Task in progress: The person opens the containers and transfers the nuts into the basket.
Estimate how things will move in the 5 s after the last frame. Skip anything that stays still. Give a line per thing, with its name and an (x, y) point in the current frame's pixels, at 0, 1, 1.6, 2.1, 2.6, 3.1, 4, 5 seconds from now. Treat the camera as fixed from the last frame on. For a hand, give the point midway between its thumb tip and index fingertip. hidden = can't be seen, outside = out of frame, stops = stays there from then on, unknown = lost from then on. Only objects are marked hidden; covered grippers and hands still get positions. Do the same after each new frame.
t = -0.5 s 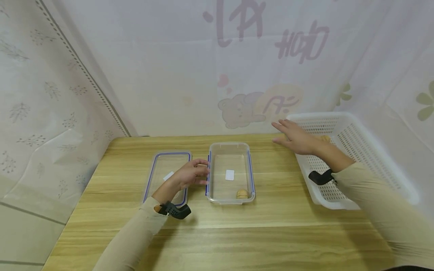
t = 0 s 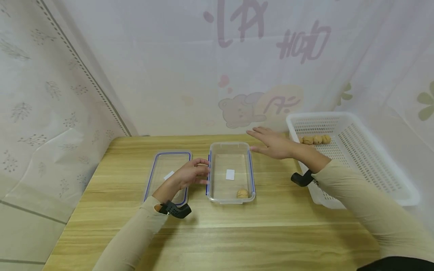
light brown walnut: (242, 194) (242, 194) (241, 194) (241, 194) (238, 192) (233, 178) (250, 149) (302, 131)
right hand: (244, 140) (217, 176) (230, 197) (238, 198) (235, 194) (228, 180) (245, 149) (297, 130)

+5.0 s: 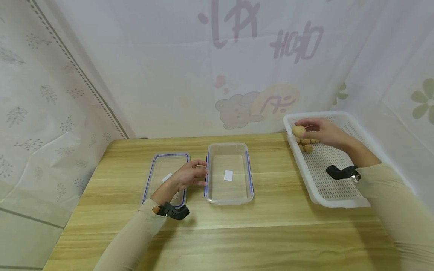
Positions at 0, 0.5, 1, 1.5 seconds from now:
light brown walnut: (298, 131) (315, 135) (323, 143) (318, 148)
right hand: (294, 130) (310, 133) (319, 143) (313, 148)

